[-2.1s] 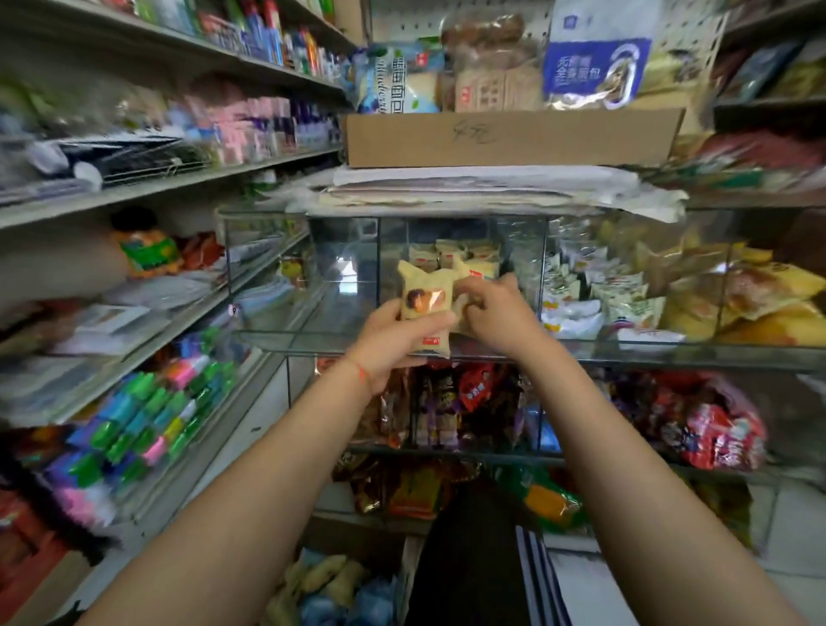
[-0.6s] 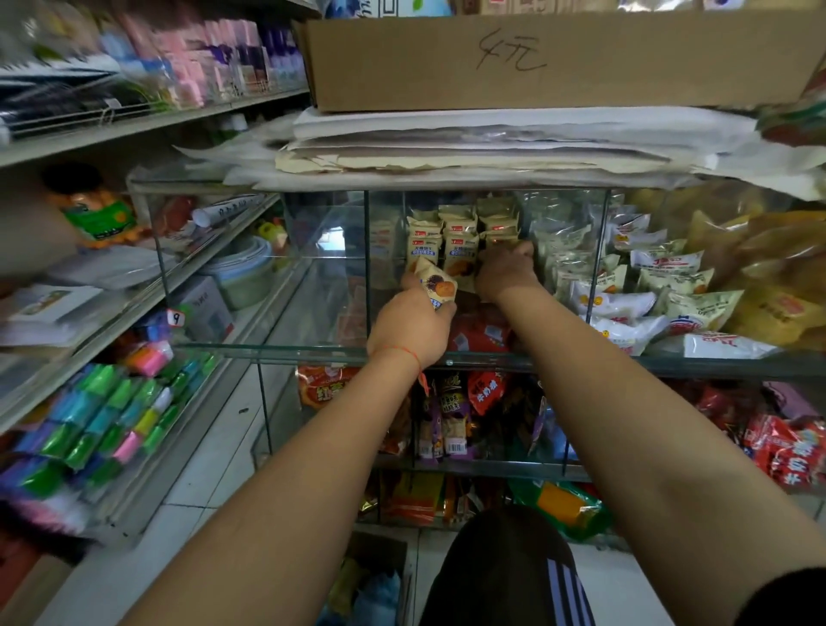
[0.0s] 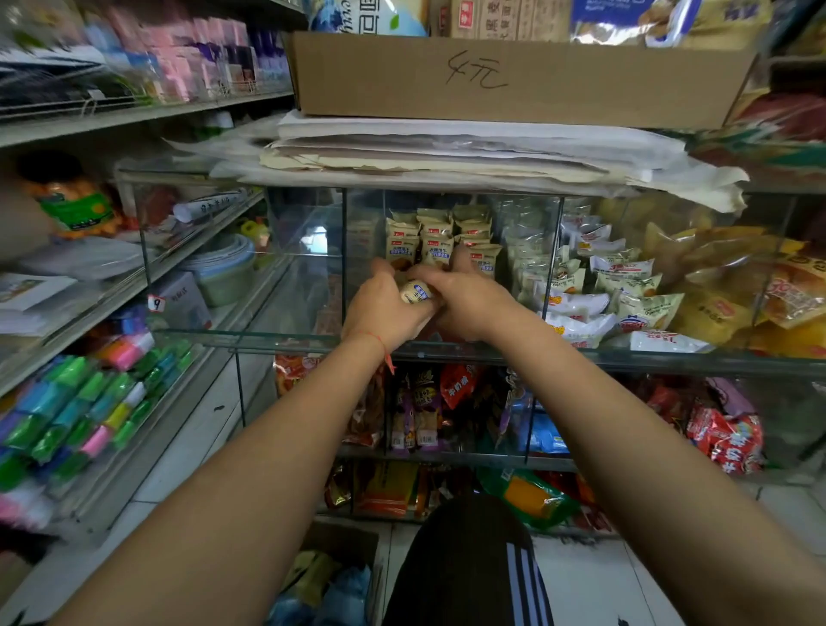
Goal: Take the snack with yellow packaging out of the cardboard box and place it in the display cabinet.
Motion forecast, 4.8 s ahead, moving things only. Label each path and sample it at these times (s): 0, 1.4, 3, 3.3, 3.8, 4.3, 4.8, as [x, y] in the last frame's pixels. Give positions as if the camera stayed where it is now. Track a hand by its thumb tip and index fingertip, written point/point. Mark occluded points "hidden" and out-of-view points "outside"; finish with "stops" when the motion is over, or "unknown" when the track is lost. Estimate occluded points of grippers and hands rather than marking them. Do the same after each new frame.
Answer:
yellow snack packet: [416, 293] [472, 277] hidden hidden hidden hidden [480, 298]
yellow snack packet: hidden hidden outside outside [287, 585] [273, 513] [255, 373]
yellow snack packet: hidden hidden [242, 602] [241, 607] [255, 609] [227, 545] [232, 442]
left hand: [440, 299]/[396, 273] [416, 297]/[405, 309] [249, 606]/[248, 589] [235, 612]/[242, 608] [235, 599]/[228, 601] [203, 542]/[202, 553] [215, 404]/[266, 384]
right hand: [438, 310]/[411, 274] [481, 276]/[492, 244] outside outside [285, 569]/[279, 583] [245, 523]/[263, 517] [241, 371]/[292, 360]

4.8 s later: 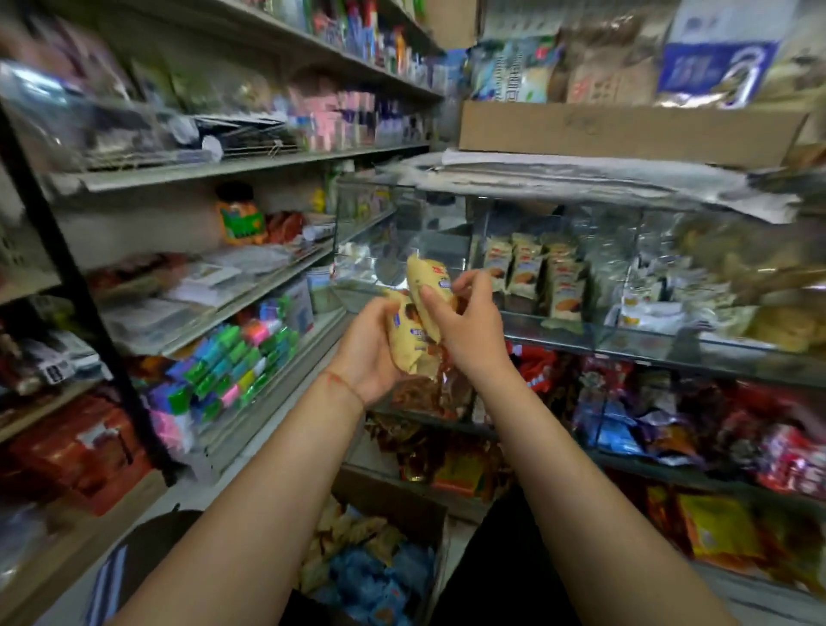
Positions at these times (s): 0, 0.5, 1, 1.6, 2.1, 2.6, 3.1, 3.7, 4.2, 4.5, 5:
yellow snack packet: [431, 292] [537, 275] [530, 293] [535, 272] [533, 274] hidden hidden hidden hidden hidden hidden
yellow snack packet: [408, 336] [500, 298] [485, 310] [491, 311] [491, 313] [517, 282] [539, 272] [533, 288] [530, 290] [535, 277] [530, 293]
left hand: [403, 308]/[435, 301] [530, 280]/[514, 268] [512, 295]/[502, 302] [512, 287]/[498, 304] [511, 289]/[498, 309] [521, 256]/[502, 256] [534, 284]/[522, 294] [526, 300]/[511, 315] [527, 300]/[507, 327] [531, 297]/[511, 322] [519, 296]/[514, 304]
right hand: [426, 287]/[452, 289] [548, 268]/[555, 262] [518, 286]/[517, 287] [515, 293]/[528, 282] [516, 303]/[519, 282] [519, 254]/[512, 261] [522, 276]/[551, 256] [534, 287]/[535, 259] [535, 288]/[536, 263] [516, 299]/[550, 264] [529, 253]/[530, 224]

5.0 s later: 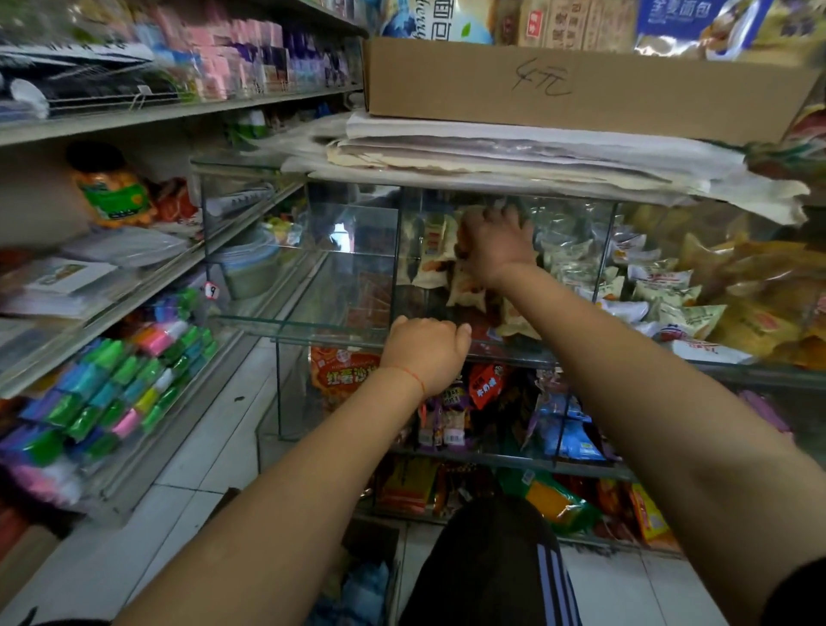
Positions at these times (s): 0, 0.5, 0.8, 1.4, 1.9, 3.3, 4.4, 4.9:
yellow snack packet: hidden hidden hidden hidden [328, 558] [283, 490] [485, 290] [503, 242]
yellow snack packet: hidden hidden hidden hidden hidden [253, 512] [447, 275] [451, 303]
left hand: [459, 319]/[453, 325] [464, 323]/[452, 332] [466, 321]/[449, 338] [292, 565]/[280, 558] outside [241, 501]/[272, 501] [457, 260]/[467, 265] [455, 285]/[435, 254]
right hand: [467, 253]/[468, 216] [484, 312]/[445, 300] [481, 308]/[445, 287] [344, 535]/[326, 512] [333, 604]/[313, 571] [276, 472]/[279, 474] [486, 296]/[470, 254] [516, 236]/[512, 214]

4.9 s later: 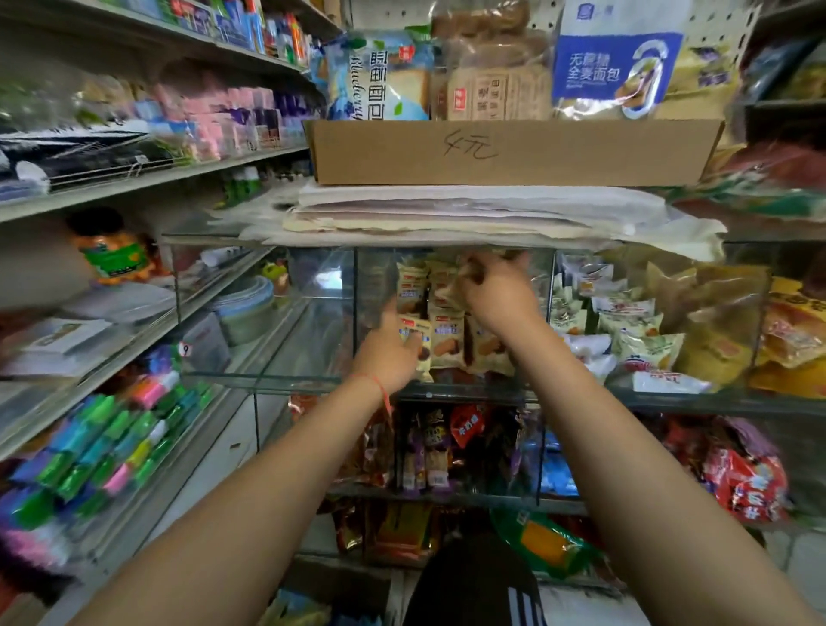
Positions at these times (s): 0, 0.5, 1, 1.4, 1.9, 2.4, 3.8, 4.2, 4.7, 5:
yellow snack packet: [458, 284] [406, 285] [400, 300] [402, 303] [403, 301] hidden hidden hidden hidden hidden
yellow snack packet: [414, 345] [417, 340] [417, 340] [417, 340] [415, 341] [408, 328] hidden hidden hidden hidden
yellow snack packet: hidden hidden hidden hidden hidden hidden hidden hidden [282, 621] outside
left hand: [416, 327]/[397, 298] [424, 337]/[418, 329] [421, 335]/[416, 325] [422, 336]/[416, 318] [414, 337]/[405, 314] [415, 336]/[386, 292] [377, 399]/[367, 412] outside outside outside
right hand: [469, 278]/[465, 257] [398, 287]/[390, 283] [397, 319]/[397, 275] [406, 320]/[409, 289] [408, 315]/[407, 279] [411, 328]/[407, 309] [366, 331]/[377, 332] [280, 593]/[284, 581] outside/[294, 601] outside/[313, 621]

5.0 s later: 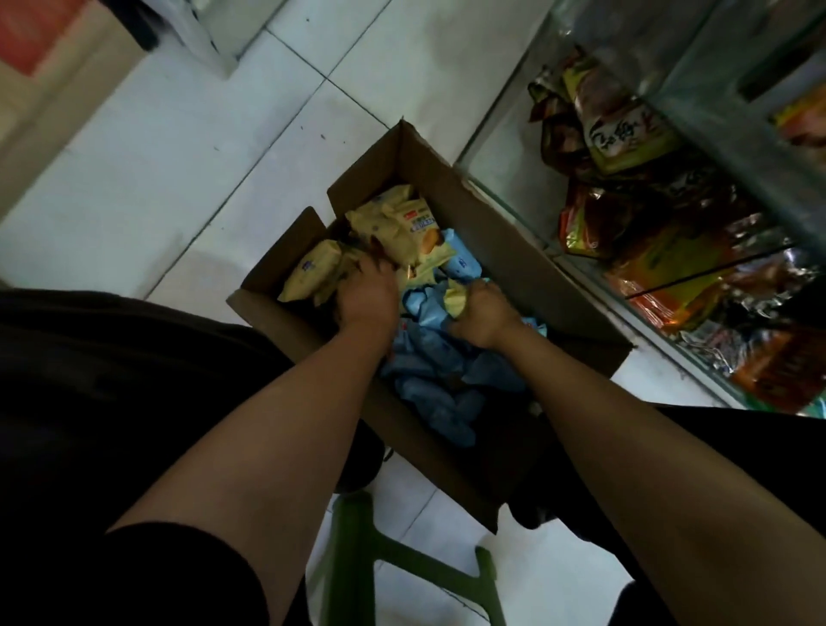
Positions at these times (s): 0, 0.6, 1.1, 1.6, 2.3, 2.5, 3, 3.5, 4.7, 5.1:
yellow snack packet: [456, 299] [551, 275] hidden hidden hidden hidden hidden hidden hidden hidden
yellow snack packet: hidden hidden hidden hidden hidden hidden hidden hidden [432, 247] [417, 227]
left hand: [385, 297]/[379, 274] [478, 274]/[483, 282] unknown
right hand: [442, 326]/[473, 290] [569, 244]/[546, 275] unknown

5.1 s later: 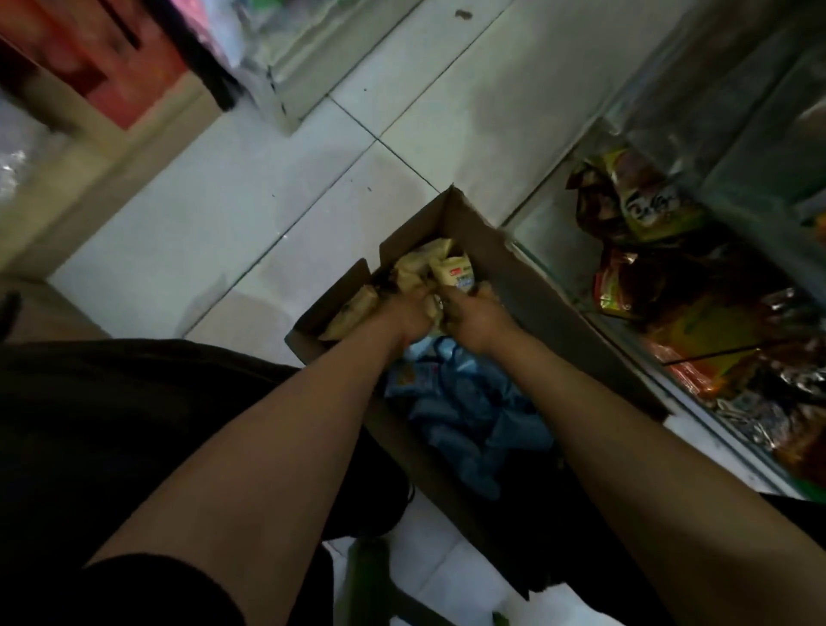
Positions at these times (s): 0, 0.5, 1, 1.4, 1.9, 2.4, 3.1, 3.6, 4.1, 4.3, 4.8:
yellow snack packet: [454, 279] [488, 308] [714, 285] outside hidden hidden hidden hidden hidden hidden hidden
yellow snack packet: [430, 307] [438, 298] [592, 151] outside hidden hidden hidden hidden hidden hidden hidden
left hand: [441, 304]/[435, 288] [447, 314]/[433, 284] [560, 197]/[562, 204] outside unknown
right hand: [434, 319]/[434, 286] [485, 324]/[468, 292] [730, 338]/[711, 270] outside unknown

